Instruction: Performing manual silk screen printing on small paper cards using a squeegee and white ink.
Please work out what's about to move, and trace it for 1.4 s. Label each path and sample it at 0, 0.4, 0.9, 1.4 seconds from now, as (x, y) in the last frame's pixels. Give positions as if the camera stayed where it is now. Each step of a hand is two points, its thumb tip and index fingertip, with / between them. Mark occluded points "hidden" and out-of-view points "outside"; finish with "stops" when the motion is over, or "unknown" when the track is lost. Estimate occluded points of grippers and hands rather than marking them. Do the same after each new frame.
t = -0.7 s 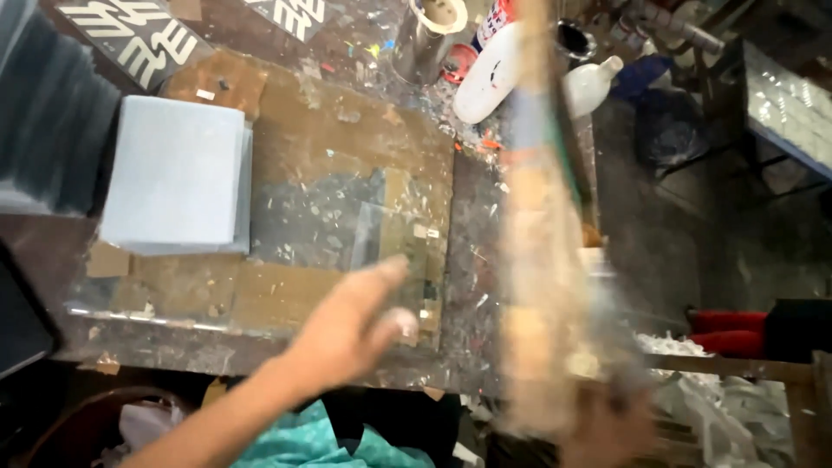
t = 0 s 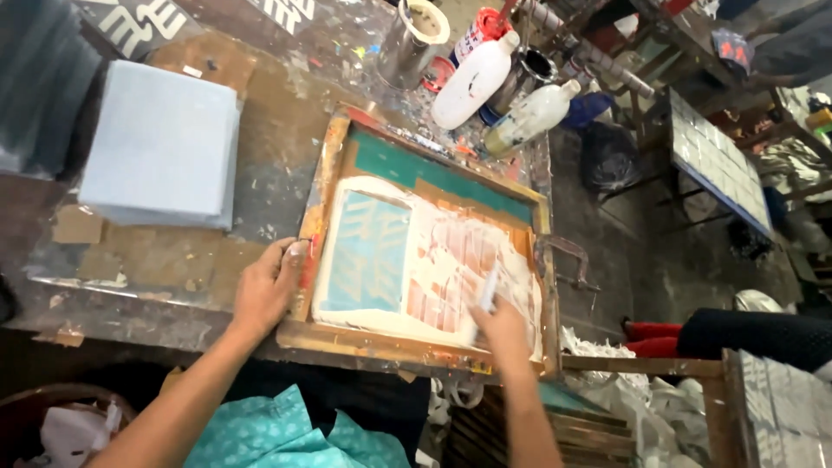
small white squeegee: (484, 299) (464, 279) (384, 245) (368, 289)
left hand: (298, 249)/(295, 242) (302, 248)/(287, 232) (365, 236)/(362, 209) (340, 324)/(347, 293)
right hand: (472, 309)/(484, 298) (478, 305)/(477, 283) (411, 266)/(400, 243) (395, 330)/(378, 296)

